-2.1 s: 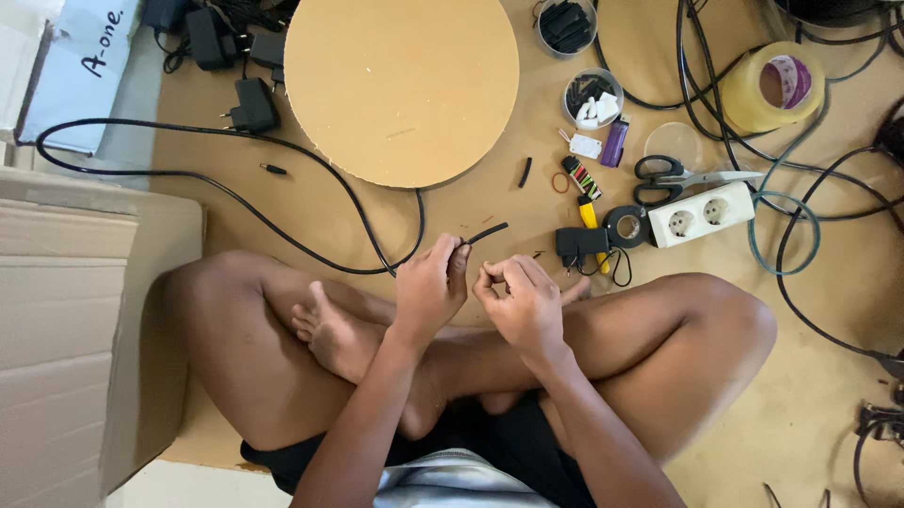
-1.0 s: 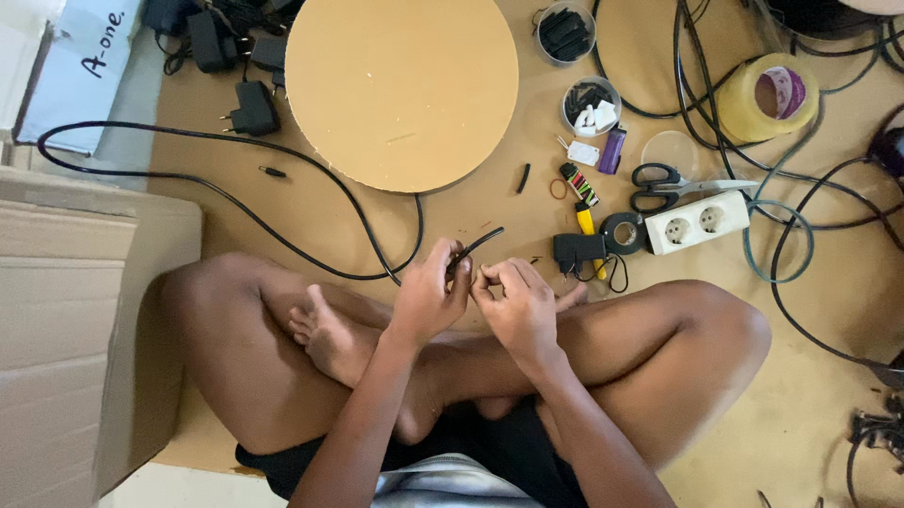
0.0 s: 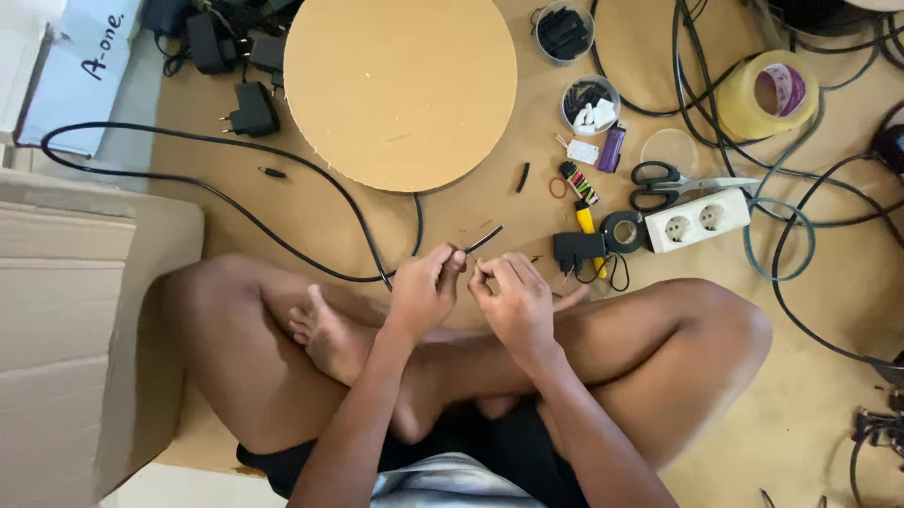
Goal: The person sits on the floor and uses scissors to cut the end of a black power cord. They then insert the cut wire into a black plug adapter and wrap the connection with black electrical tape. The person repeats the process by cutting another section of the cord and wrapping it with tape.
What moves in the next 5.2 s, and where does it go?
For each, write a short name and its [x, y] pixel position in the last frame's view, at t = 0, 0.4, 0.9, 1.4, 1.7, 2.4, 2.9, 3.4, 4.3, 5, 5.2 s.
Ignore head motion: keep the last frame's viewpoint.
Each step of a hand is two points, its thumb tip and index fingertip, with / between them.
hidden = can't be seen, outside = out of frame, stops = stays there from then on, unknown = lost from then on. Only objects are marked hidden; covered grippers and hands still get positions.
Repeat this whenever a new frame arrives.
thin cutter blade: [476, 265] [477, 263] [475, 251] [476, 249] [520, 219] [476, 243] [472, 239] [471, 241] [468, 240] [469, 256] [482, 249]
left hand: [460, 255]/[463, 270] [459, 259]/[466, 283] [475, 280]/[465, 312] [499, 317]/[493, 340] [485, 280]/[488, 290] [465, 257]/[459, 262] [471, 257]/[466, 258] [472, 257]/[467, 257] [468, 258]/[469, 265] [451, 248]/[462, 265] [436, 240]/[453, 256]
right hand: [485, 267]/[484, 276] [488, 267]/[490, 279] [475, 268]/[473, 263] [472, 254]/[478, 259] [506, 241]/[506, 237] [489, 264]/[486, 255] [487, 265]/[478, 252] [488, 264]/[482, 254] [487, 265]/[480, 262] [490, 264]/[487, 274] [499, 272]/[502, 274]

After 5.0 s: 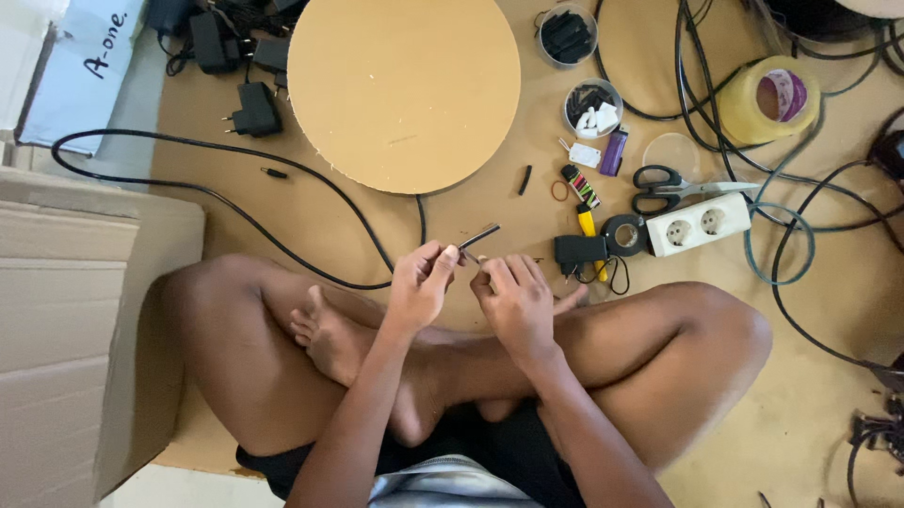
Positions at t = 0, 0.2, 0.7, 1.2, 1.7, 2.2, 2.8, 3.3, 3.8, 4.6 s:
black power cord: [314, 172] [312, 174] [311, 174] [313, 178] [316, 183] [320, 199] [319, 199] [318, 194] [314, 199] [313, 213]
thin cutter blade: [473, 258] [485, 251] [515, 235] [519, 232] stops
left hand: [454, 250]/[465, 267] [439, 242]/[456, 258] [453, 245]/[468, 254] [468, 256]/[481, 261] [474, 269]/[484, 274] [472, 276]/[485, 273] [481, 271]/[465, 271] [484, 279]/[486, 270] [485, 266]/[497, 271] [483, 276]/[487, 275]
right hand: [493, 267]/[489, 276] [501, 275]/[504, 276] [514, 254]/[522, 223] [498, 264]/[488, 214] [466, 268]/[472, 231] [476, 265]/[475, 233] [479, 268]/[478, 261] [511, 248]/[508, 232] [495, 251]/[486, 238] [477, 260]/[484, 230]

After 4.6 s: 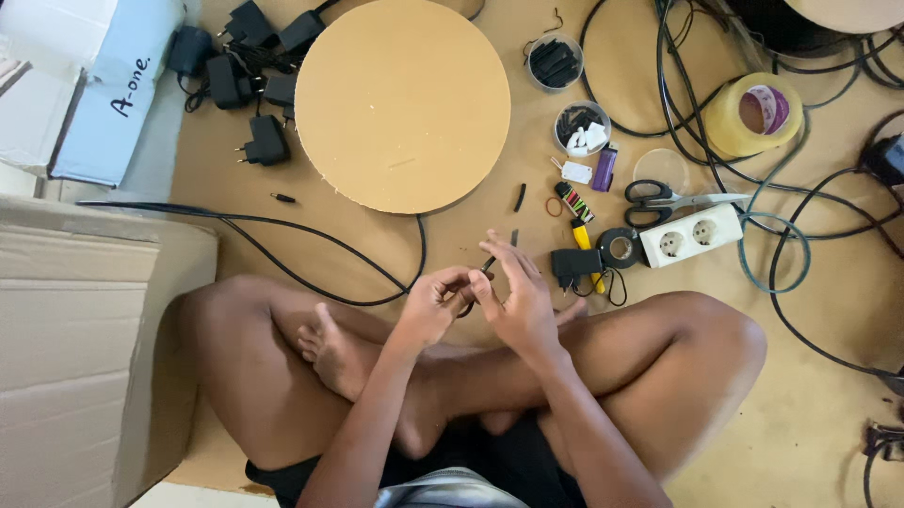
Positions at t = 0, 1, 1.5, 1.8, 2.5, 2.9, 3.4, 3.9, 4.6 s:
left hand: [481, 289]/[485, 287] [463, 264]/[476, 258] [482, 276]/[484, 286] [485, 273]/[489, 278] [487, 275]/[492, 284] [484, 278]/[491, 287] [476, 276]/[477, 286] [478, 268]/[481, 281] [487, 272]/[501, 274]
right hand: [473, 272]/[479, 244] [491, 265]/[487, 257] [512, 258]/[496, 262] [512, 258]/[497, 262] [511, 257]/[496, 256] [523, 253]/[506, 251] [484, 267]/[475, 270] [485, 264]/[475, 272] [500, 267]/[481, 268]

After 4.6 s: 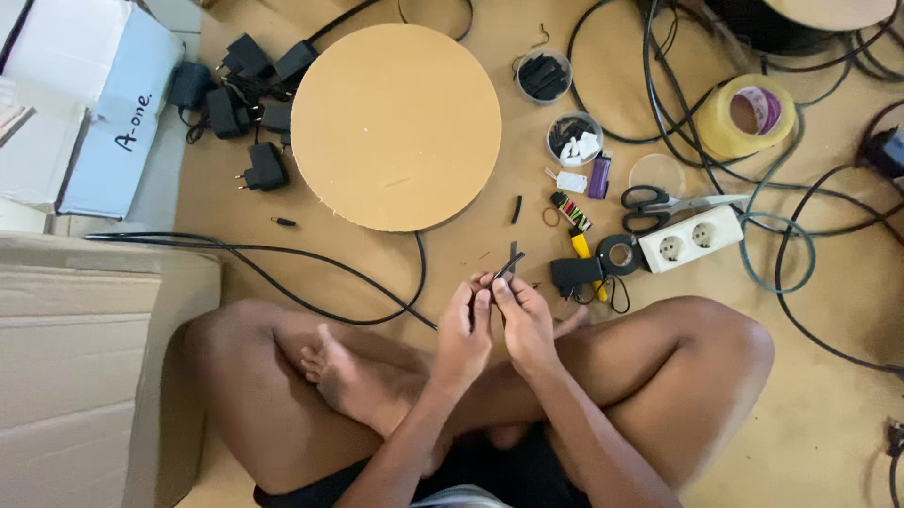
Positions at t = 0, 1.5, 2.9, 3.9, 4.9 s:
black power cord: [328, 258] [324, 272] [331, 275] [311, 281] [293, 287]
left hand: [482, 283]/[497, 285] [482, 280]/[490, 285] [473, 285]/[490, 304] [484, 381]/[474, 389] [482, 498]/outside
right hand: [496, 278]/[477, 279] [520, 264]/[496, 253] [499, 290]/[471, 278] [498, 392]/[494, 371] [491, 467]/[521, 474]

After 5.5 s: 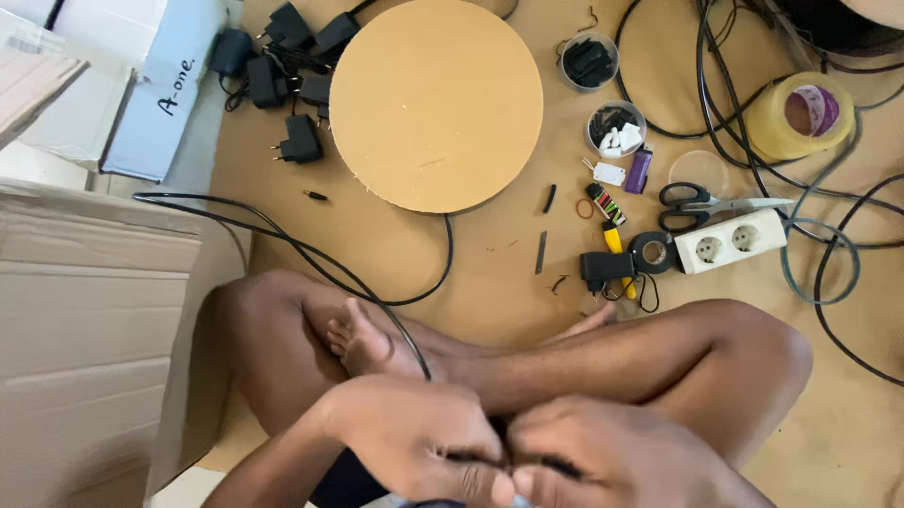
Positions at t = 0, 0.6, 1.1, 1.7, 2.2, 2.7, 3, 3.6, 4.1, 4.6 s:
black power cord: [331, 261] [343, 266] [352, 272] [349, 247] [376, 239] [365, 239] [357, 240] [348, 253] [379, 247] [388, 234]
black-handled scissors: [713, 206] [713, 206] [713, 206] [713, 206] [713, 206] [740, 205] [734, 196] [754, 184] [609, 232] [586, 275]
short black cable sheath piece: hidden hidden hidden [728, 288] [547, 250] stops
left hand: [510, 495]/[461, 489] [461, 466]/[444, 464] outside/[457, 498] [458, 309]/[486, 351] [501, 317]/[516, 308] [450, 303]/[479, 299] [492, 309]/[503, 284] [485, 321]/[501, 299] [513, 286]/[517, 288] [561, 245]/[558, 258]

